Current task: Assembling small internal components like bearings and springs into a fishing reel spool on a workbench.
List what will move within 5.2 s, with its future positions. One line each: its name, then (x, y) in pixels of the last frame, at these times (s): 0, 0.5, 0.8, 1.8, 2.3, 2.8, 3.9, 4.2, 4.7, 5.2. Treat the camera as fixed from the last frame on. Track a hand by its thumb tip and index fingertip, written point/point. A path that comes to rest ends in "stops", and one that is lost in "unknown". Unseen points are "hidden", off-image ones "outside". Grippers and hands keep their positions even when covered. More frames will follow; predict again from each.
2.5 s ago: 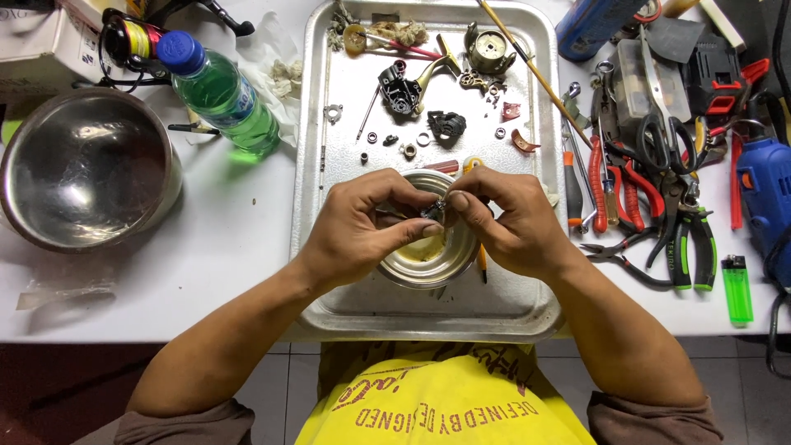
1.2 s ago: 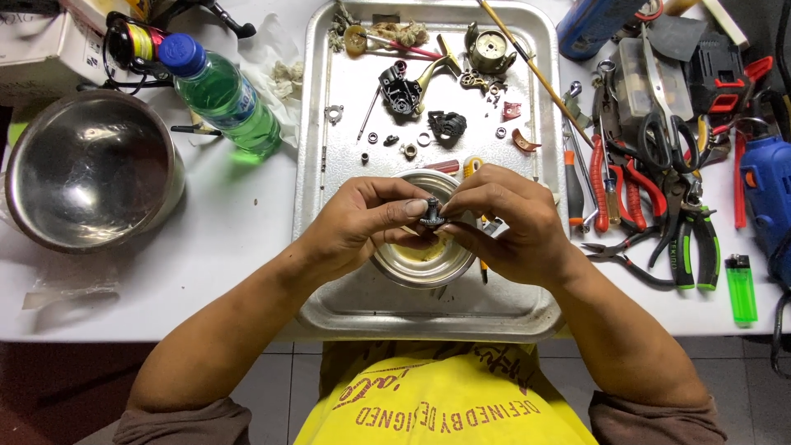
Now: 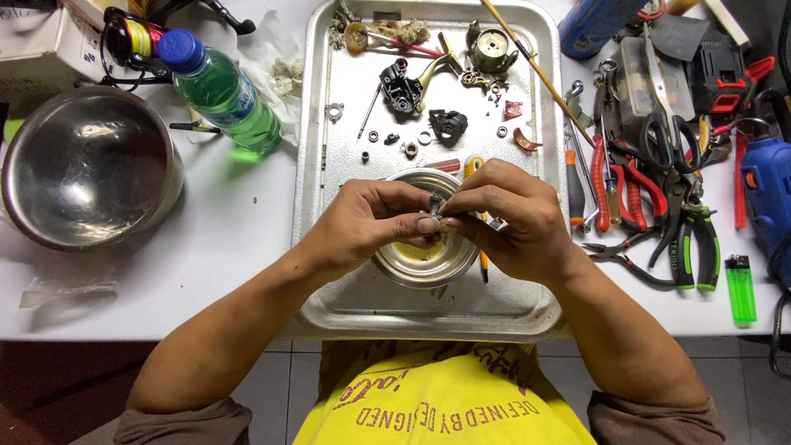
small scrap of gray sandpaper: hidden hidden hidden (491, 228) (452, 189) (430, 198) (430, 203) (428, 205) (431, 199) (431, 194)
left hand: (432, 225)/(443, 204) (442, 235)/(450, 211) (442, 236)/(448, 216) (427, 218)/(434, 215) (432, 226)/(440, 225) (432, 223)/(440, 217) (439, 236)/(449, 222) (439, 235)/(449, 221) (443, 231)/(453, 219) (438, 222)/(443, 209)
right hand: (442, 214)/(440, 211) (447, 202)/(449, 207) (446, 204)/(444, 210) (513, 230)/(505, 215) (465, 195)/(454, 177) (443, 210)/(425, 204) (456, 214)/(433, 209) (456, 211)/(433, 210) (457, 210)/(434, 205) (460, 213)/(433, 198)

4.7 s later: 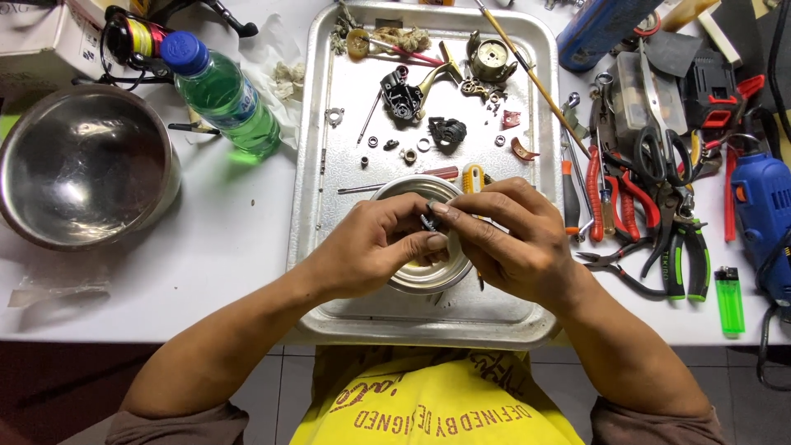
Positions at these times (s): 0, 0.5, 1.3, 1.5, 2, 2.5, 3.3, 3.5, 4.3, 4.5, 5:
small scrap of gray sandpaper: (431, 206) (432, 201) (431, 202) (433, 204) (446, 213) (446, 222) (446, 220) (445, 217) (440, 217) (441, 220) hidden
left hand: (443, 238)/(452, 226) (438, 230)/(443, 216) (432, 236)/(439, 220) (432, 230)/(440, 216) (439, 234)/(447, 223) (441, 250)/(450, 231) (439, 248)/(443, 230) (440, 251)/(443, 233) (436, 246)/(443, 226) stops
right hand: (457, 217)/(435, 213) (460, 221)/(433, 205) (467, 219)/(434, 207) (464, 220)/(434, 211) (466, 210)/(450, 209) (455, 223)/(449, 201) (450, 227)/(452, 220) (450, 225)/(451, 220) (448, 224)/(443, 208) (449, 223)/(445, 209) (454, 218)/(452, 214)

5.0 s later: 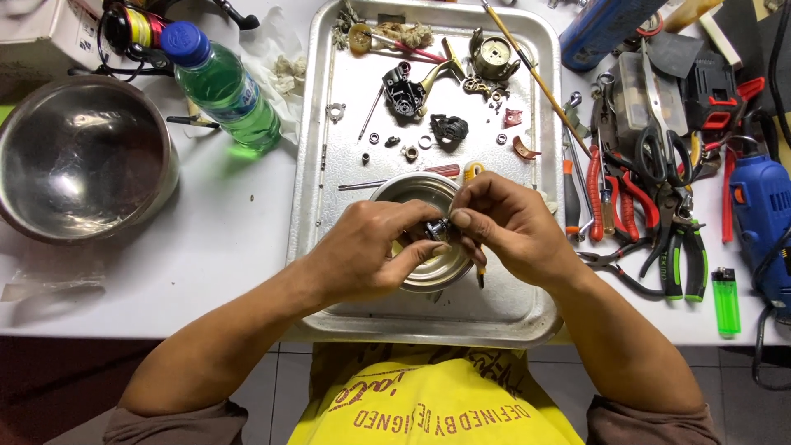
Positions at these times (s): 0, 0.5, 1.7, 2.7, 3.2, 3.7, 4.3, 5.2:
left hand: (435, 244)/(445, 223) (436, 247)/(443, 227) (446, 247)/(450, 234) (446, 240)/(453, 237) (447, 241)/(454, 240) (443, 237)/(450, 232) (441, 237)/(445, 235) (444, 236)/(451, 233)
right hand: (457, 215)/(454, 212) (452, 227)/(450, 216) (449, 218)/(443, 208) (449, 223)/(445, 219) (448, 228)/(446, 225) (464, 213)/(460, 201) (466, 225)/(457, 199) (463, 230)/(461, 194)

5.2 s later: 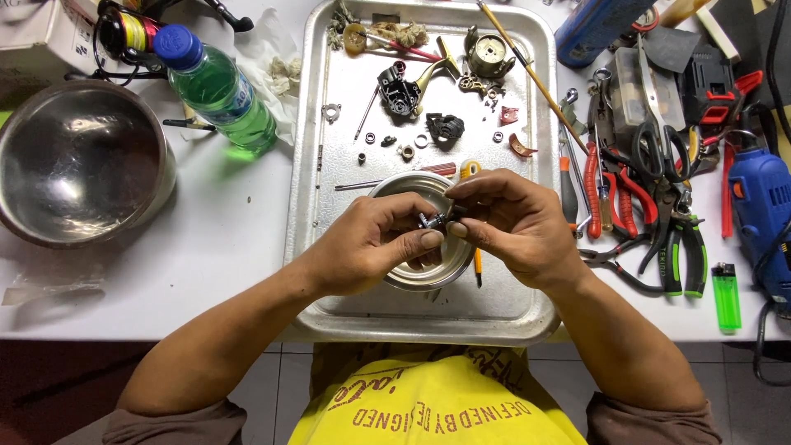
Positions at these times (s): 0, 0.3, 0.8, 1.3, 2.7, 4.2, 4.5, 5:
left hand: (439, 235)/(447, 232) (438, 234)/(444, 223) stops
right hand: (458, 229)/(456, 192) (454, 226)/(452, 201) (452, 218)/(453, 206) (451, 220)/(456, 207) (455, 223)/(452, 212) (456, 221)/(453, 218) (457, 216)/(448, 220) (458, 213)/(448, 225)

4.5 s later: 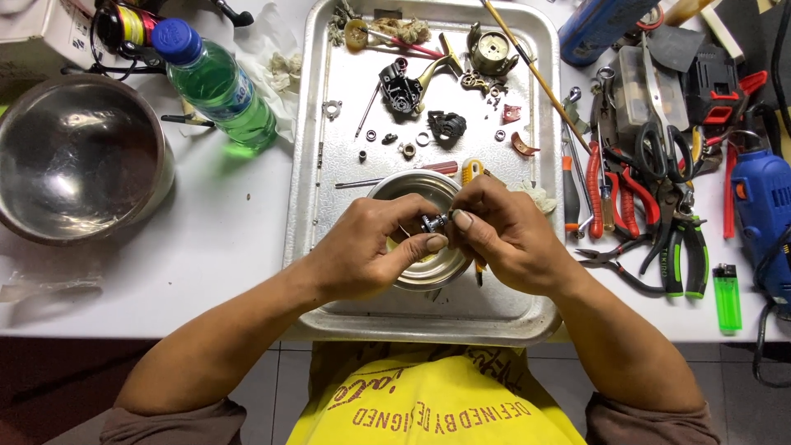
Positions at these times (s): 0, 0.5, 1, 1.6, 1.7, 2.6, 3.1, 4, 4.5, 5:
small metal gear with shaft: (435, 224) (435, 223) (433, 230) (434, 241) stops
left hand: (440, 233)/(451, 219) (441, 232)/(449, 219) (440, 242)/(451, 225) (442, 251)/(450, 239) (440, 250)/(447, 238) (442, 251)/(450, 241) (440, 249)/(450, 246) (436, 244)/(443, 248) (438, 252)/(443, 251) (437, 252)/(444, 245)
right hand: (460, 215)/(450, 219) (461, 212)/(450, 224) (448, 226)/(447, 237) (447, 231)/(441, 246) (445, 242)/(443, 251) (446, 233)/(442, 247) (448, 234)/(444, 243) (452, 243)/(445, 248) (448, 249)/(441, 251) (447, 239)/(442, 246)

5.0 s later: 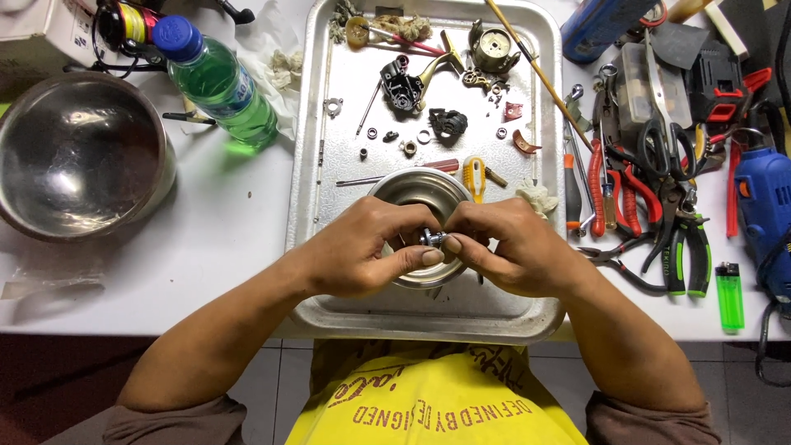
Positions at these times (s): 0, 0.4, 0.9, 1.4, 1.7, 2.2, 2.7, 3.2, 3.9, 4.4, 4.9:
left hand: (437, 250)/(444, 243) (436, 250)/(444, 236) (435, 251)/(451, 229) (438, 248)/(450, 226) (437, 249)/(452, 223) (434, 246)/(450, 222) (436, 245)/(449, 222) (437, 245)/(448, 227) (440, 239)/(452, 227) (443, 247)/(452, 237) (440, 239)/(454, 236)
right hand: (447, 237)/(442, 244) (447, 233)/(443, 245) (447, 227)/(442, 242) (448, 222)/(445, 240) (447, 224)/(444, 239) (448, 220)/(442, 238) (447, 220)/(444, 237) (451, 227)/(443, 238) (452, 229)/(444, 237) (453, 226)/(444, 241) (462, 223)/(446, 241)

